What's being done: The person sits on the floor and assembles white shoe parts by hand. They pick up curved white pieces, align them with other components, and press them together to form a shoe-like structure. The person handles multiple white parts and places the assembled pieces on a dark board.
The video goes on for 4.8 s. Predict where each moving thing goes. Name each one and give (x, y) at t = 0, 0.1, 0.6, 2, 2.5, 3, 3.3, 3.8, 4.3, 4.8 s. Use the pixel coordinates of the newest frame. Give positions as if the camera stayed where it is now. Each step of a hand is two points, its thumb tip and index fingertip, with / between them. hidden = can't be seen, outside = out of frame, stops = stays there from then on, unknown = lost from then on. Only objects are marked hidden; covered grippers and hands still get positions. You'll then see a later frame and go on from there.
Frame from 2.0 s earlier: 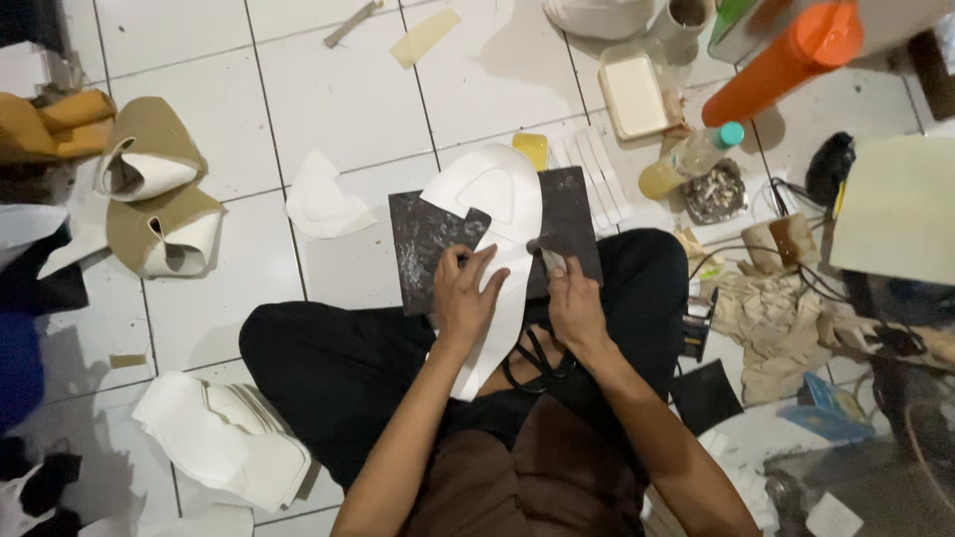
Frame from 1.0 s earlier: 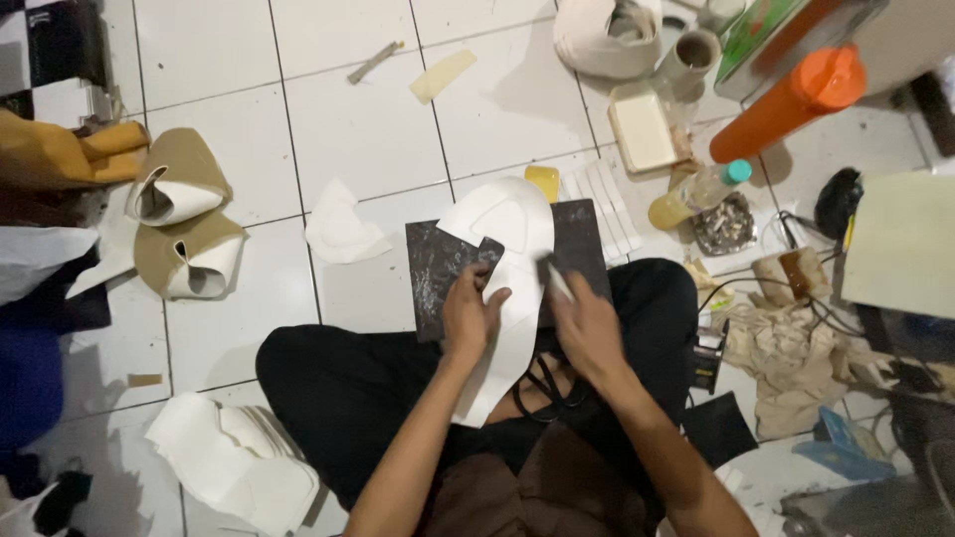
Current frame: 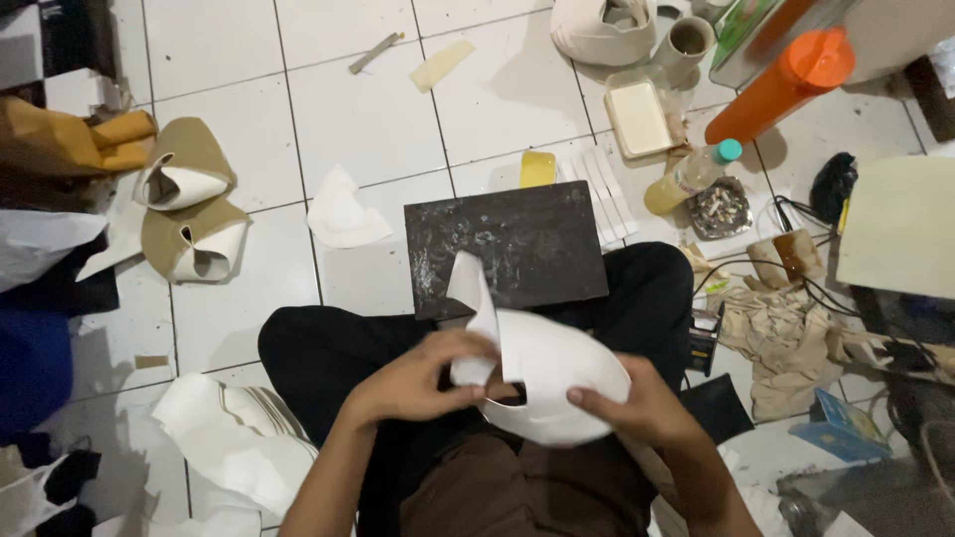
assembled white shoe upper: (537, 373) (520, 404) (488, 380) (536, 326) (541, 341) (544, 345) (543, 344) stops
left hand: (473, 377)/(490, 375) (461, 325)/(437, 318) (455, 341)/(474, 319) (515, 366)/(532, 322) (518, 386)/(539, 335) (521, 389)/(539, 336) (526, 400)/(542, 336) (522, 397)/(536, 331) (538, 401)/(534, 326) (533, 400)/(529, 331)
right hand: (574, 399)/(571, 375) (573, 423)/(567, 411) (558, 497)/(539, 471) (565, 406)/(563, 389) (570, 408)/(565, 396) (573, 407)/(567, 397) (569, 407)/(564, 399) (577, 409)/(573, 409) (571, 406)/(571, 410) (568, 408)/(588, 427)

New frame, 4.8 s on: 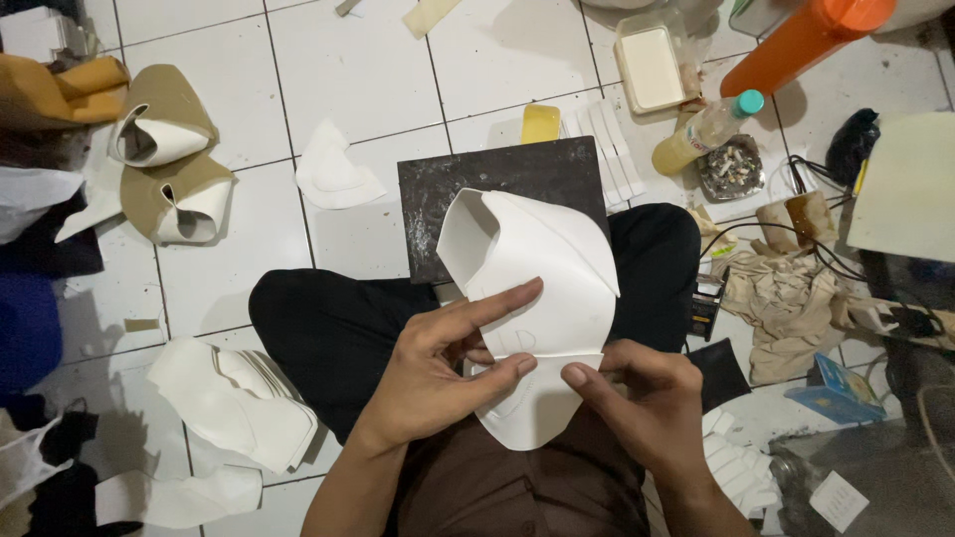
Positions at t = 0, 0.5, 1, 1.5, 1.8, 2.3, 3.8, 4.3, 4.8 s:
assembled white shoe upper: (540, 306) (495, 292) (421, 201) (427, 196) (426, 190) (426, 193) (504, 329) outside outside
hammer with pale handle: hidden (649, 367) (621, 393) (520, 228) (459, 191) (420, 185) (621, 405) stops
left hand: (535, 370)/(531, 297) (480, 323)/(490, 276) (432, 198)/(439, 153) (442, 215)/(418, 177) (435, 214)/(410, 174) (434, 216)/(401, 170) (453, 274)/(476, 255) (281, 299)/(265, 283) (288, 287)/(278, 269)
right hand: (570, 376)/(591, 396) (517, 346)/(522, 318) (604, 417)/(638, 393) (524, 239)/(528, 241) (466, 196)/(468, 203) (425, 194)/(434, 207) (531, 296)/(538, 289) outside outside

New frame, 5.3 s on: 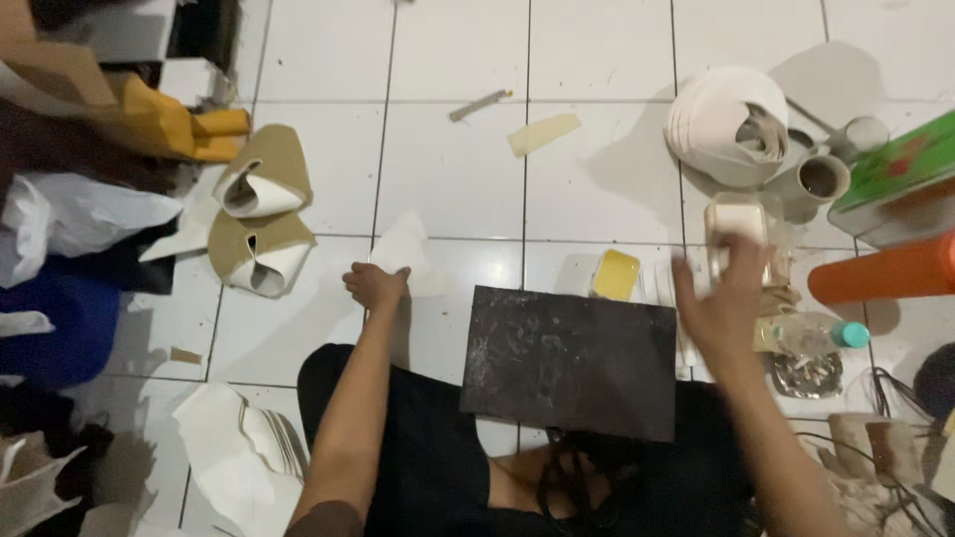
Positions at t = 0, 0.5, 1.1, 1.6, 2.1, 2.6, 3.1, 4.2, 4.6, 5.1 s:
curved white shoe toe piece: (403, 254) (427, 268) (548, 451) (645, 462) (705, 436) (608, 416) (530, 453) (533, 505) (425, 505) outside
stack of long white shoe side panels: (231, 462) (231, 462) (231, 462) (229, 441) (228, 450) (237, 466) stops
left hand: (410, 273)/(356, 271) (417, 322)/(405, 298) (326, 451)/(300, 429) (275, 459)/(213, 499) (275, 465)/(214, 503) (309, 446)/(291, 434) (474, 489)/(477, 468) (461, 498)/(468, 477) (401, 497)/(401, 471) outside
right hand: (683, 260)/(716, 240) (686, 447)/(633, 438) (594, 500)/(591, 478) (692, 522)/(684, 489) (682, 522)/(699, 475) (605, 501)/(630, 459) (567, 514)/(567, 476) outside/(547, 521) outside/(463, 536) (574, 518)/(562, 499)

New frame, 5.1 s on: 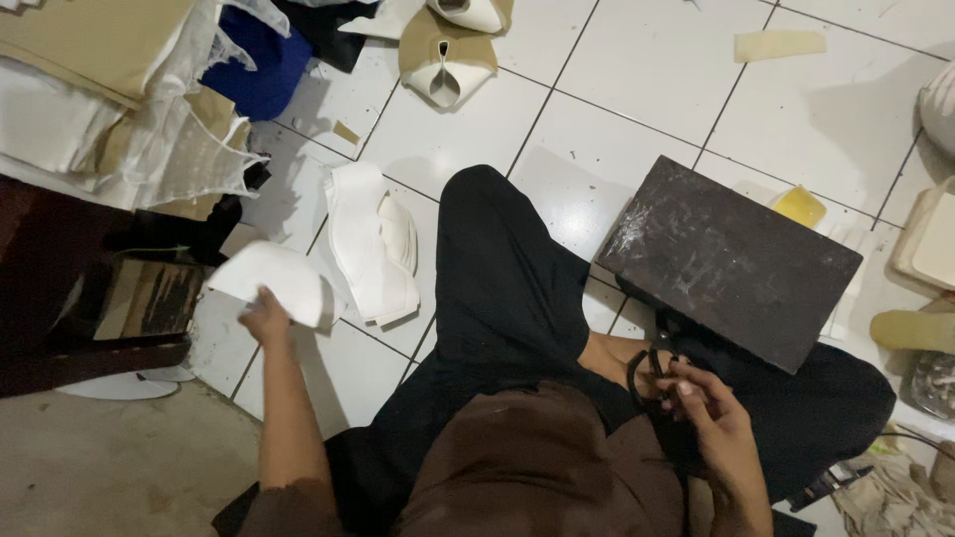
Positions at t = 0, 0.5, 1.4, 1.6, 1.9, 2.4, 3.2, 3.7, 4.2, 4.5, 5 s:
curved white shoe toe piece: (273, 280) (301, 284) stops
stack of long white shoe side panels: (367, 246) (365, 236) (370, 241) (370, 233) (438, 199) (674, 334) (670, 345) (680, 286) (676, 257) stops
stack of curved white shoe toe pieces: (400, 234) (400, 234) (400, 234) (400, 234) (400, 234) (400, 234) (400, 234) (400, 234) (400, 234) (390, 243) (410, 178)
left hand: (257, 291)/(239, 316) (388, 242)/(338, 264) (374, 255)/(335, 248) (377, 251)/(352, 229) (428, 219)/(411, 185) (637, 248)/(706, 245) (682, 223)/(755, 252) (700, 242)/(686, 219) (382, 224)/(352, 231) (400, 240)/(354, 257) (416, 203)/(370, 184)
right hand: (685, 391)/(672, 376) (692, 397)/(681, 383) (694, 401)/(683, 386) (695, 401)/(684, 385) (746, 396)/(707, 350) (670, 403)/(686, 326) (616, 398)/(632, 343) (664, 344)/(694, 286) (657, 271)/(696, 263) (657, 268)/(699, 265) (676, 271)/(727, 257)

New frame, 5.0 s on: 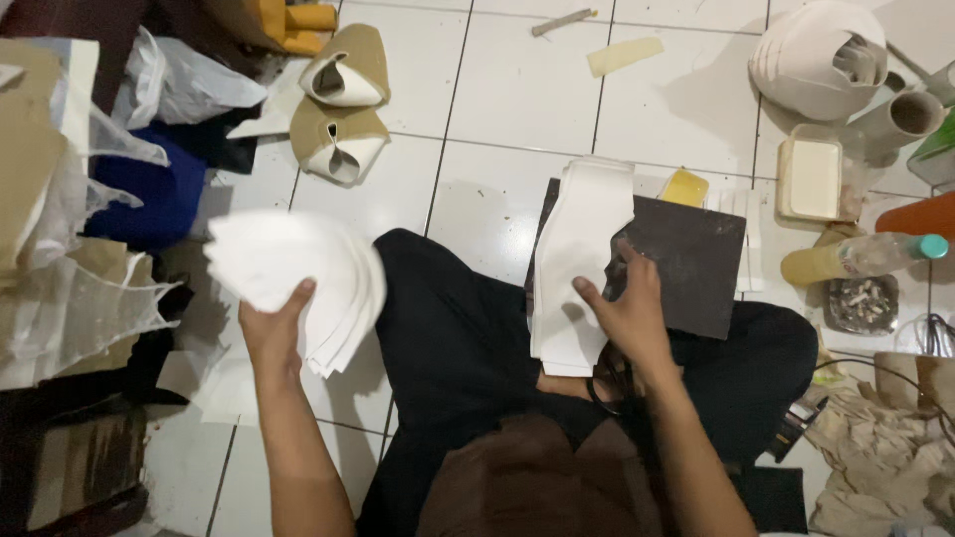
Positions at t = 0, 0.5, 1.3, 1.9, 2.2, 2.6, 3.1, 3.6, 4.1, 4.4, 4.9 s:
stack of long white shoe side panels: (576, 265) (596, 218) (596, 218) (582, 265) (584, 260) (586, 264) (475, 217) (548, 256) (567, 252) (572, 240) (572, 240)
stack of curved white shoe toe pieces: (298, 280) (666, 282) (686, 306) (796, 330) (762, 334) (753, 321) (674, 256) (666, 257) stops
small tub of yellow glue: (683, 188) (683, 188) (683, 188) (683, 188) (683, 188) (683, 188) (683, 188) (683, 188) (683, 188) (690, 187) (709, 165)
left hand: (329, 289)/(281, 283) (614, 290)/(613, 265) (629, 323)/(633, 303) (573, 272)/(525, 253) (583, 285)/(537, 256) (587, 284)/(542, 248) (459, 247)/(474, 210) (536, 256)/(535, 236) (556, 254)/(529, 225) (550, 256)/(517, 225) (648, 286)/(608, 247)
right hand: (580, 286)/(623, 258) (639, 324)/(677, 292) (679, 348)/(709, 302) (788, 349)/(825, 348) (766, 353)/(798, 354) (754, 338)/(798, 329) (649, 305)/(629, 258) (633, 316)/(646, 281) (749, 281)/(756, 270) (707, 184)/(753, 181) (688, 166)/(760, 147)

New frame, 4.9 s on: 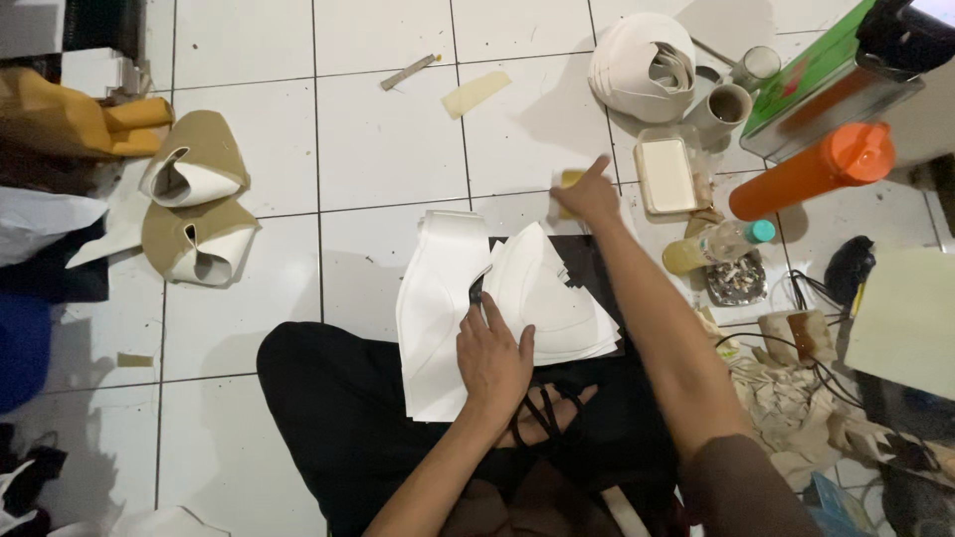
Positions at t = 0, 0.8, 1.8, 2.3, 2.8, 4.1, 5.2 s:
small tub of yellow glue: (570, 188) (609, 274) (610, 290) stops
single long white shoe side panel: hidden hidden (476, 304) (492, 464) (498, 521) (484, 437) (474, 438)
left hand: (531, 334)/(485, 304) (485, 293)/(419, 253) (461, 273)/(460, 284) (526, 420)/(535, 414) (535, 476)/(544, 472) (471, 376)/(467, 332) (523, 487)/(500, 414)
right hand: (548, 198)/(605, 167) (583, 303)/(636, 240) (622, 326)/(627, 314) (629, 423)/(613, 396) (577, 484)/(550, 459) outside/(654, 500) (552, 471)/(594, 437)

